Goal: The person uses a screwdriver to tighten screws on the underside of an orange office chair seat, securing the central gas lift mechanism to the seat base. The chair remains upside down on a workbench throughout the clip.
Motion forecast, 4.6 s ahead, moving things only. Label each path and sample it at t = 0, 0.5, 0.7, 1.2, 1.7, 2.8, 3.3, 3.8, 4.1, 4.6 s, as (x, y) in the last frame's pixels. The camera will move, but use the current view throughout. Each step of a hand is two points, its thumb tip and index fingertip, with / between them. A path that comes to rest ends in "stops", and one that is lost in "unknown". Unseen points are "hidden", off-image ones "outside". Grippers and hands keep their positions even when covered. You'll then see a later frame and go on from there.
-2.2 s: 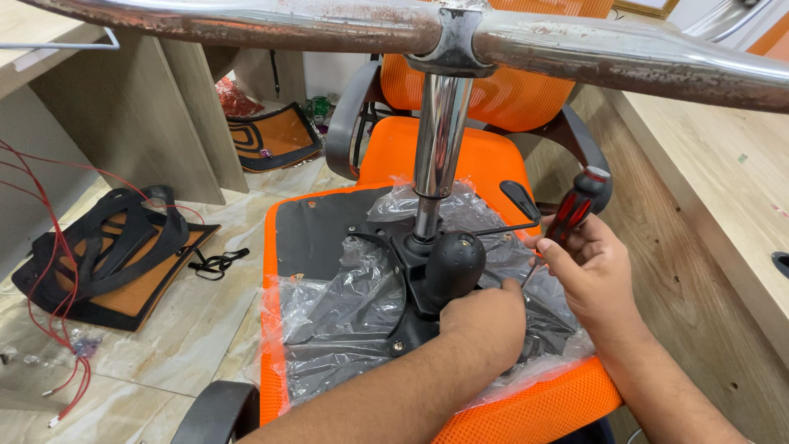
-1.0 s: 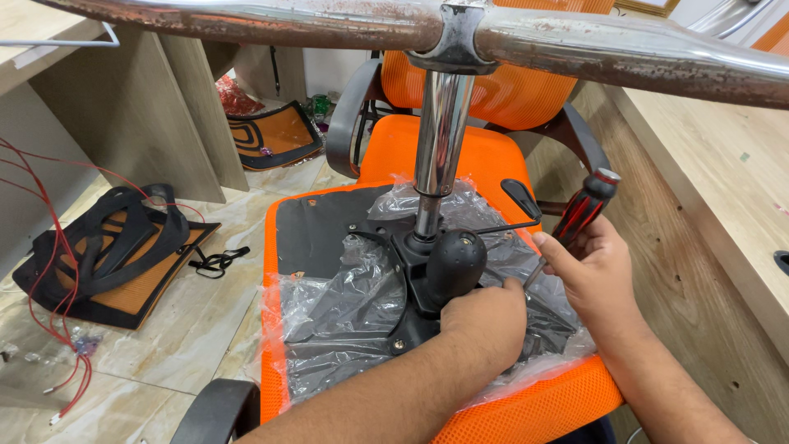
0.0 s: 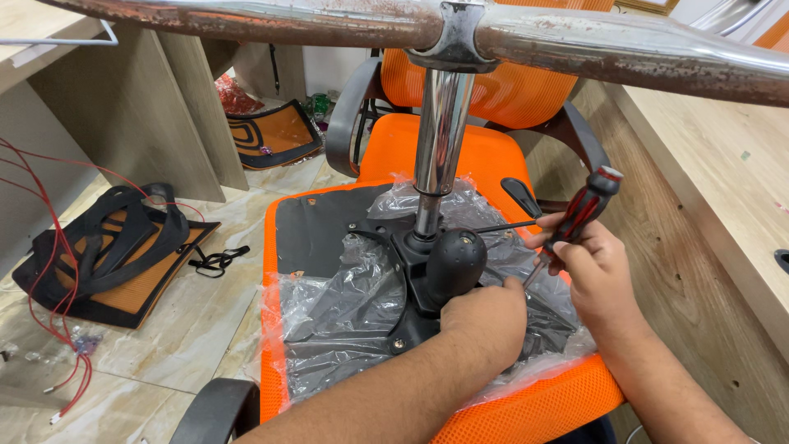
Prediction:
right hand: (559, 242)/(547, 224) (559, 239)/(551, 227) (541, 240)/(548, 230) (560, 240)/(548, 223) (554, 230)/(548, 230) (547, 232)/(551, 235) (558, 239)/(552, 230) stops

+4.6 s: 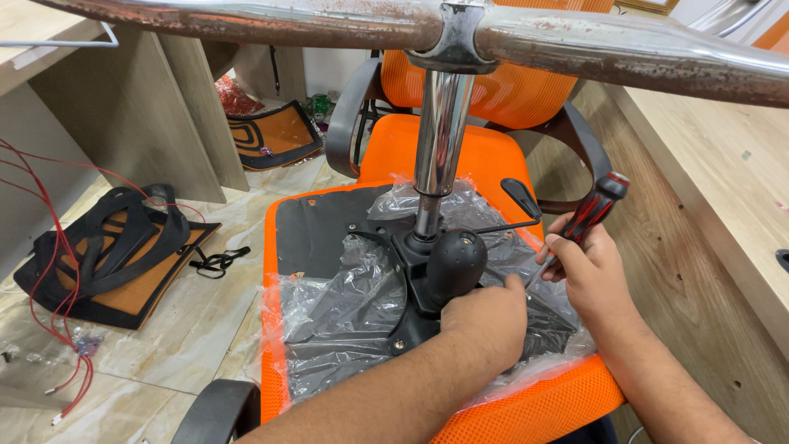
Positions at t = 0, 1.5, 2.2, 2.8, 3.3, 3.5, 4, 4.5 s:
left hand: (502, 336)/(502, 301) (504, 339)/(503, 298) (503, 337)/(503, 298) (505, 337)/(503, 301) (504, 338)/(504, 302) (504, 337)/(503, 302) (504, 338)/(504, 302) (551, 328)/(506, 300)

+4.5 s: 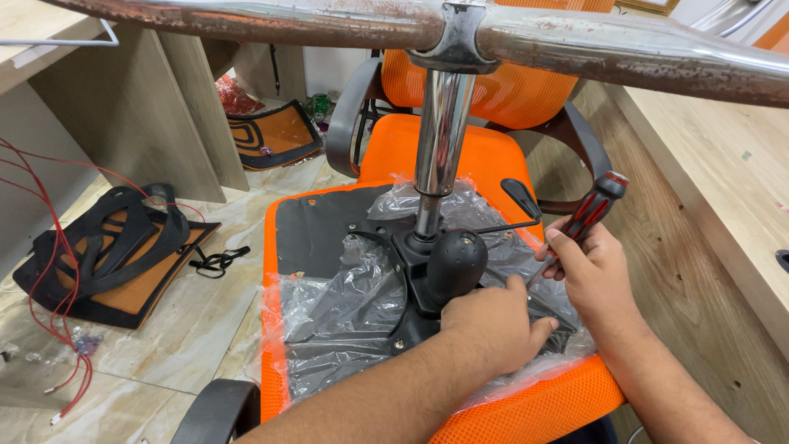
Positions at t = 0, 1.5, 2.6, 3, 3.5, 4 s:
left hand: (551, 328)/(506, 300) (542, 336)/(504, 298) (532, 331)/(503, 301) (504, 339)/(502, 303) stops

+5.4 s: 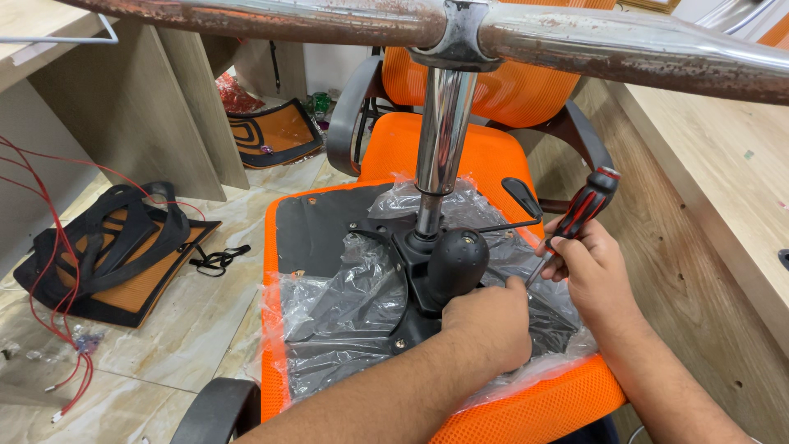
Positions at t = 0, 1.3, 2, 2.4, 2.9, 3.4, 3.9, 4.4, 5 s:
red and black screwdriver: (573, 221) (573, 221) (573, 221) (573, 220) (573, 221) (578, 225) (574, 225) (586, 219) (589, 223)
left hand: (511, 340)/(502, 303) (516, 335)/(502, 301) (519, 335)/(503, 301) (521, 336)/(504, 303) (521, 335)/(504, 302) (522, 337)/(502, 303) (523, 335)/(503, 299) (525, 336)/(502, 293) (528, 338)/(503, 268)
right hand: (561, 241)/(552, 231) (558, 240)/(551, 229) (557, 239)/(552, 230) (556, 242)/(551, 229) (543, 241)/(553, 229) (557, 234)/(558, 230) (555, 232)/(557, 232) (563, 224)/(564, 221) (565, 220)/(570, 215)

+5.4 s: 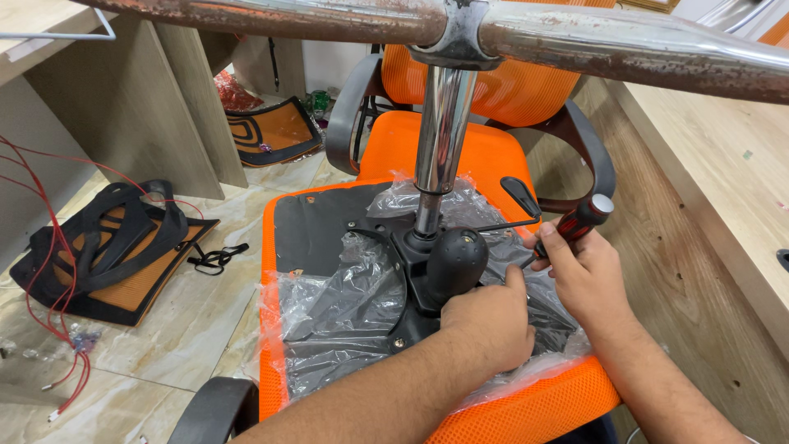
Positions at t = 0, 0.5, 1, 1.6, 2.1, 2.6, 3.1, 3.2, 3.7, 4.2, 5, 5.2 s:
red and black screwdriver: (565, 231) (577, 228) (553, 240) (565, 236) (572, 227) (553, 241) (592, 235) (590, 237) (597, 241) (539, 233) (565, 230) (566, 230)
left hand: (526, 337)/(504, 279) (525, 336)/(504, 304) (526, 338)/(502, 328) (528, 337)/(504, 326) (528, 337)/(503, 327) (528, 338)/(503, 328) (528, 339)/(503, 301) (528, 337)/(504, 301) (527, 336)/(499, 293) (512, 331)/(503, 297) (504, 328)/(502, 298) (503, 329)/(502, 299)
right hand: (548, 228)/(539, 232) (567, 222)/(553, 217) (548, 235)/(530, 241) (562, 225)/(543, 232) (563, 222)/(557, 214) (550, 233)/(533, 238) (598, 221)/(579, 224) (598, 220)/(576, 224) (605, 221)/(583, 228) (548, 231)/(533, 239) (561, 234)/(557, 222) (560, 233)/(561, 218)

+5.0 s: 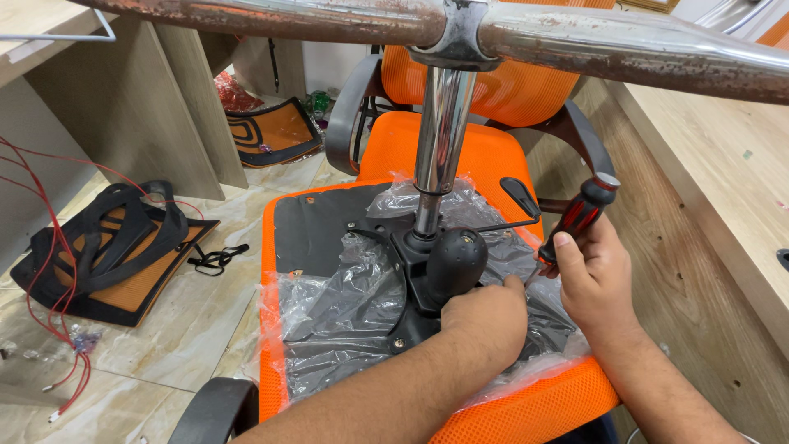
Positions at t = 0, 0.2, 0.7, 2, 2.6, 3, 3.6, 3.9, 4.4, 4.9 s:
red and black screwdriver: (566, 231) (567, 231) (565, 224) (579, 234) (566, 221) (578, 229) (569, 222) (575, 228) (553, 222) (566, 214)
left hand: (505, 329)/(503, 299) (504, 330)/(503, 300) (503, 329)/(502, 302) (504, 334)/(501, 302) (507, 332)/(501, 303) (512, 332)/(501, 303) (521, 334)/(501, 303) (523, 334)/(501, 302) (514, 332)/(501, 302) (506, 339)/(502, 305)
right hand: (562, 235)/(558, 223) (561, 233)/(562, 219) (557, 229)/(559, 221) (539, 240)/(551, 239) (545, 235)/(541, 232) (541, 235)/(550, 240) (551, 234)/(542, 238) (541, 237)/(552, 238) (535, 247)/(535, 236) (563, 221)/(535, 216)

